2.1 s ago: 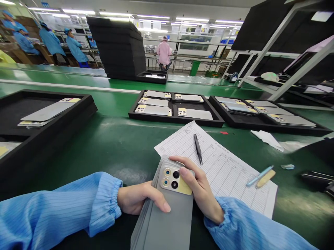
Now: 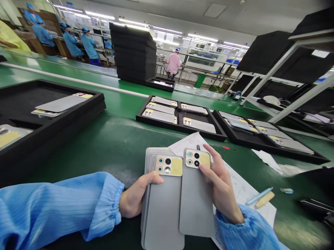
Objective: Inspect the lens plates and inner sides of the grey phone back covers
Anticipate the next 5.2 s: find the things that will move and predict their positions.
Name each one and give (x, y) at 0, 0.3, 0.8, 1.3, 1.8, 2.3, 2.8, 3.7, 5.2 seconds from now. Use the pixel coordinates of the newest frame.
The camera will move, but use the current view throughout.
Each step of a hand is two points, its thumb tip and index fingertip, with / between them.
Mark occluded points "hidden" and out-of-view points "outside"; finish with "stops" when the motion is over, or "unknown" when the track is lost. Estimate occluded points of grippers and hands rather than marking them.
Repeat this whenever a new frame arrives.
stack of grey phone back covers: (168, 199) (168, 199) (169, 204) (171, 207) (172, 210) (173, 210) (173, 208) (173, 201) (173, 200)
left hand: (162, 179)/(173, 182) (166, 188)/(176, 182) (169, 187)/(179, 180) (174, 191)/(183, 179) (180, 214)/(192, 190) (176, 210)/(191, 194) (176, 206)/(189, 191) (169, 182)/(179, 188) (165, 184)/(179, 184)
right hand: (205, 161)/(205, 145) (200, 165)/(192, 162) (194, 172)/(182, 167) (179, 185)/(173, 179) (176, 182)/(175, 184) (185, 174)/(181, 192) (181, 180)/(177, 189) (182, 178)/(176, 184) (184, 178)/(177, 171)

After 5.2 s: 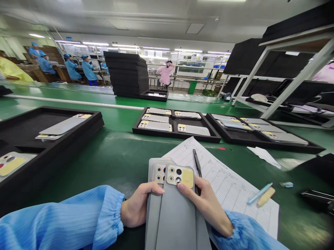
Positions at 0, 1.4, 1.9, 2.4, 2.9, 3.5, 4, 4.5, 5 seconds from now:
stack of grey phone back covers: (172, 207) (175, 207) (173, 205) (172, 205) (171, 203) (168, 201) (169, 203) (169, 207) (170, 206)
left hand: (163, 191)/(177, 190) (171, 193)/(176, 184) (168, 187)/(177, 187) (164, 181)/(173, 184) (161, 176)/(170, 181) (158, 179)/(178, 192) (161, 181)/(179, 196) (168, 190)/(182, 191) (171, 193)/(182, 185)
right hand: (180, 183)/(173, 178) (180, 179)/(176, 176) (184, 176)/(176, 172) (184, 174)/(176, 175) (191, 168)/(182, 167) (192, 164)/(189, 157) (185, 172)/(178, 171) (188, 173)/(176, 181) (178, 185)/(175, 177)

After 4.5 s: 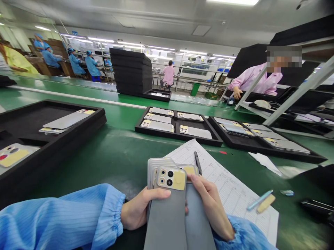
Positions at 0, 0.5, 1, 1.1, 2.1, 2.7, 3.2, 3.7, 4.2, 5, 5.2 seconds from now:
left hand: (170, 191)/(183, 193) (172, 194)/(183, 187) (173, 194)/(182, 188) (171, 188)/(181, 186) (168, 188)/(177, 183) (166, 188)/(173, 183) (167, 192)/(175, 184) (172, 194)/(179, 184) (164, 185)/(177, 188) (169, 191)/(181, 194) (172, 193)/(183, 193)
right hand: (191, 175)/(178, 182) (180, 186)/(177, 178) (178, 189)/(176, 179) (179, 188)/(177, 178) (185, 182)/(182, 178) (210, 163)/(208, 160) (198, 171)/(189, 168) (177, 191)/(174, 177) (195, 173)/(191, 165) (196, 172)/(190, 164) (190, 180)/(183, 177)

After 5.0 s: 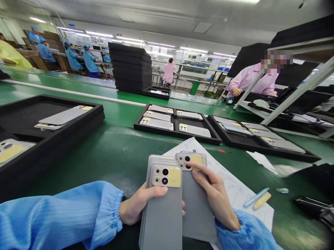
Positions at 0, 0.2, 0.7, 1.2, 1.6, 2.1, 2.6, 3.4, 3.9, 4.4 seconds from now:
left hand: (168, 188)/(180, 192) (170, 191)/(182, 191) (166, 183)/(182, 186) (168, 181)/(175, 178) (166, 178)/(172, 178) (166, 180)/(177, 183) (169, 187)/(176, 181) (165, 198)/(173, 182) (162, 196)/(172, 184) (172, 200)/(180, 192)
right hand: (195, 170)/(189, 162) (189, 178)/(181, 175) (175, 190)/(172, 181) (176, 188)/(172, 175) (177, 187)/(172, 178) (178, 184)/(173, 175) (177, 184)/(174, 176) (182, 179)/(179, 173) (199, 167)/(195, 161) (202, 164)/(210, 146)

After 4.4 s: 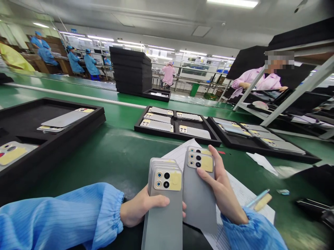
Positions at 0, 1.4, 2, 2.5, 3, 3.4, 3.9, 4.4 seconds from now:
left hand: (173, 201)/(181, 194) (167, 180)/(180, 184) (170, 186)/(175, 175) (170, 187)/(174, 174) (163, 184)/(175, 183) (165, 183)/(172, 177) (166, 183)/(173, 180) (166, 180)/(172, 182)
right hand: (202, 165)/(210, 147) (180, 184)/(176, 178) (176, 192)/(174, 181) (177, 194)/(175, 180) (191, 175)/(186, 169) (201, 164)/(197, 153) (203, 163)/(207, 148) (195, 171)/(187, 173)

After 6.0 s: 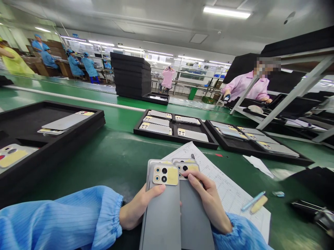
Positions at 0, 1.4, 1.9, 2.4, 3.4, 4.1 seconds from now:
left hand: (166, 183)/(170, 181) (168, 187)/(174, 181) (163, 177)/(174, 185) (169, 186)/(173, 181) (168, 188)/(173, 181) (171, 194)/(178, 182)
right hand: (190, 175)/(184, 177) (175, 192)/(173, 181) (174, 192)/(172, 179) (175, 189)/(172, 181) (190, 175)/(194, 154) (176, 192)/(171, 180)

